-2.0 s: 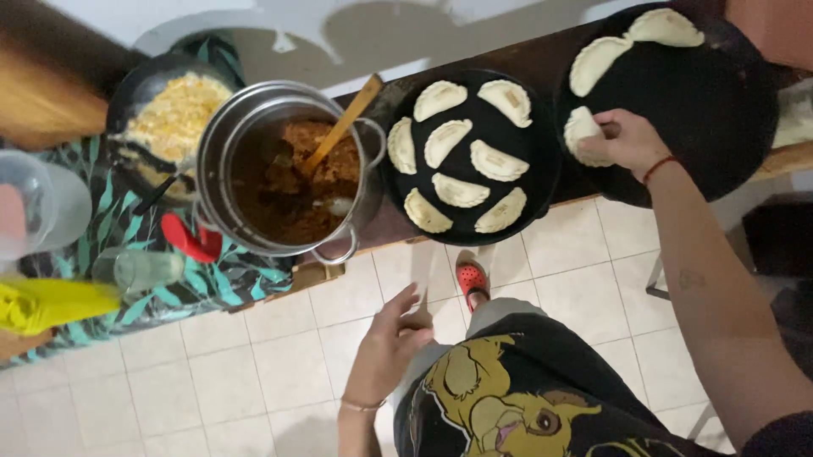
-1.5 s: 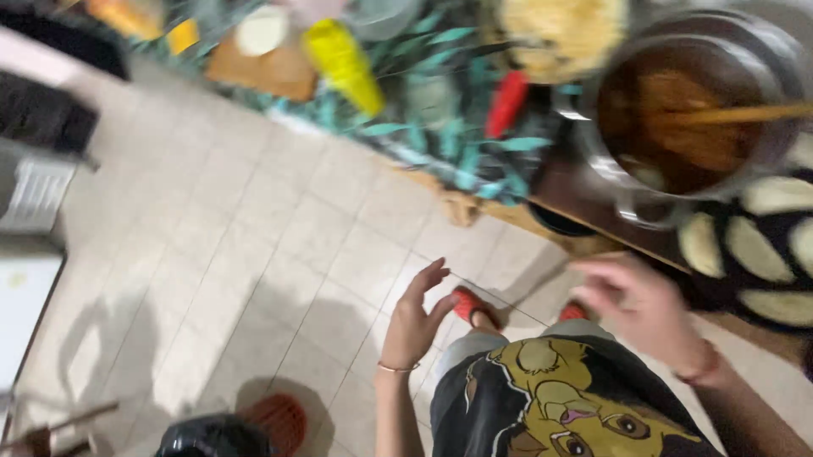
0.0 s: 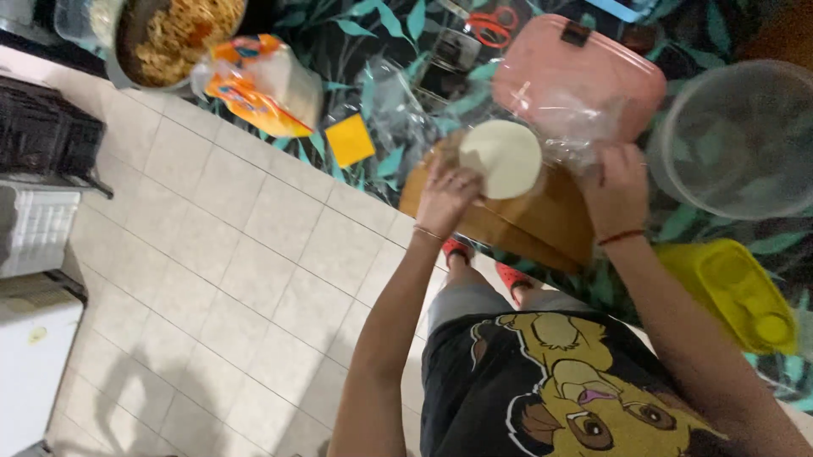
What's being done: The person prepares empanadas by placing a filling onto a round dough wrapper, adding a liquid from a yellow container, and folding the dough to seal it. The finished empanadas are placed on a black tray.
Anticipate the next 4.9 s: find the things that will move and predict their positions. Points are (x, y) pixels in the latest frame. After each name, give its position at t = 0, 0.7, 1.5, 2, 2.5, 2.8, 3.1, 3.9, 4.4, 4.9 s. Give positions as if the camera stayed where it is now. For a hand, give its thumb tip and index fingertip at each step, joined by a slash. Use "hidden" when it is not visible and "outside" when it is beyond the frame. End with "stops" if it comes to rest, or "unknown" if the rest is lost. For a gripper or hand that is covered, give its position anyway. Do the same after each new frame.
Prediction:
round dough wrapper: (500, 159) (512, 132) (503, 165) (482, 124) (618, 175) outside outside outside outside outside
clear plastic film: hidden (533, 155) (504, 208) (562, 186) (578, 148) stops
left hand: (486, 195)/(481, 183) (514, 191)/(526, 169) (494, 150)/(515, 149) (461, 139)/(466, 138) (506, 219)/(523, 215) (527, 249)/(532, 292) outside (810, 365)/outside outside outside
right hand: (598, 163)/(593, 150) (523, 168)/(512, 176) (530, 166)/(531, 172) (601, 161)/(605, 166) (536, 210)/(547, 189) outside outside outside outside outside

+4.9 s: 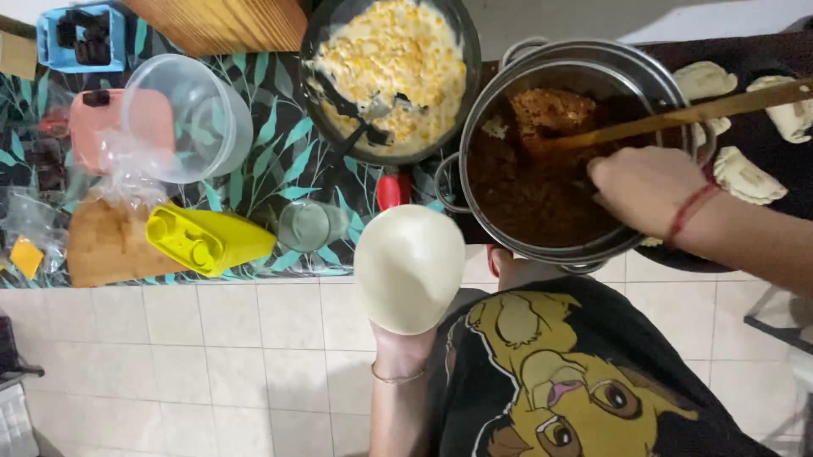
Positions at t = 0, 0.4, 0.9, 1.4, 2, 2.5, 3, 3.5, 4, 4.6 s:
round dough wrapper: (409, 269) (410, 246) (402, 244) (491, 182) (414, 199) (390, 223) (402, 211) (457, 202) (452, 188) (462, 191)
metal spoon with black handle: hidden (543, 183) (542, 196) (523, 197) (571, 145) (515, 190) (546, 195) (490, 213) (491, 226) (517, 225)
left hand: (371, 253)/(380, 198) (374, 224)/(374, 182) (407, 201)/(415, 176) (445, 175)/(465, 152) (362, 189)/(409, 147) (344, 201)/(398, 166) (356, 180)/(415, 153) (412, 176)/(467, 152) (404, 184)/(435, 139) (410, 170)/(464, 134)
right hand: (599, 191)/(613, 189) (550, 193)/(566, 200) (552, 200)/(578, 215) (554, 244)/(537, 194) (618, 181)/(600, 152) (519, 191)/(518, 197) (600, 210)/(579, 205) (539, 258)/(522, 227) (523, 281)/(515, 239) (583, 256)/(563, 229)

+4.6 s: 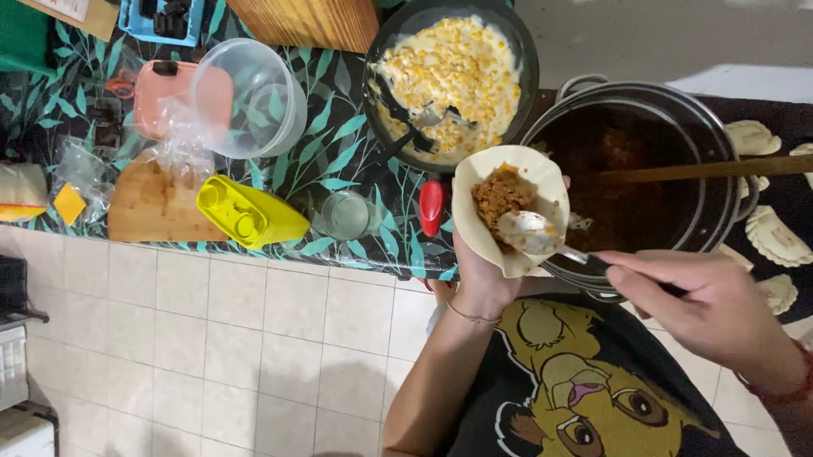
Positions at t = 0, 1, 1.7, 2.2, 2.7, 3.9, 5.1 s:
round dough wrapper: (509, 208) (320, 303) (211, 320) (230, 303) (241, 300) (202, 321) (204, 328)
yellow plastic container: (250, 212) (250, 212) (290, 268) (248, 323) (245, 322) (293, 199) (190, 245)
left hand: (465, 182)/(520, 157) (290, 278)/(325, 257) (175, 319)/(208, 289) (198, 304)/(228, 274) (207, 300)/(239, 271) (158, 312)/(203, 287) (187, 314)/(222, 286)

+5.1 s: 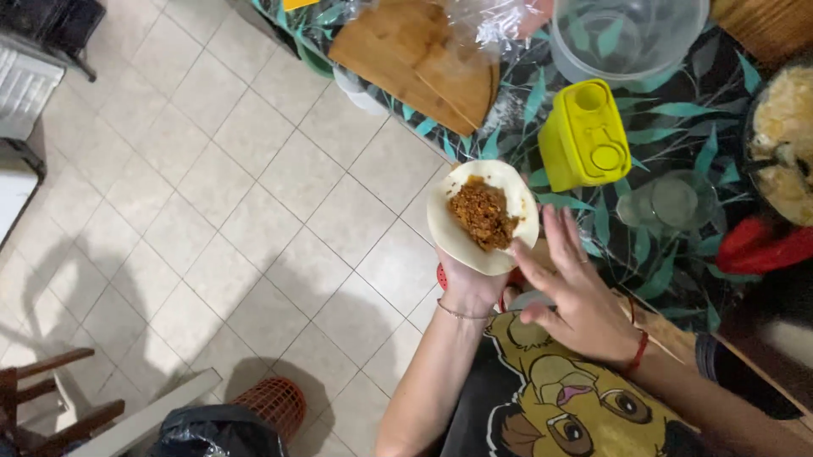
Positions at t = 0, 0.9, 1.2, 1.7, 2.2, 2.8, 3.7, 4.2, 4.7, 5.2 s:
round dough wrapper: (483, 216) (518, 240) (541, 255) (550, 238) (541, 244) (535, 252) (531, 238) (528, 240) (529, 231) (547, 218)
left hand: (483, 192)/(535, 187) (506, 224)/(508, 225) (539, 265)/(527, 253) (499, 248)/(494, 248) (485, 241)/(489, 241) (503, 245)/(492, 216) (522, 234)/(510, 210) (536, 215)/(530, 217) (506, 226)/(504, 208) (510, 214)/(517, 198)
right hand: (521, 310)/(516, 242) (531, 221)/(533, 216) (552, 237)/(529, 218) (579, 232)/(562, 220) (566, 241)/(551, 223) (534, 258)/(538, 227) (510, 270)/(510, 234) (516, 274)/(511, 242) (527, 252)/(530, 222) (556, 233)/(592, 178)

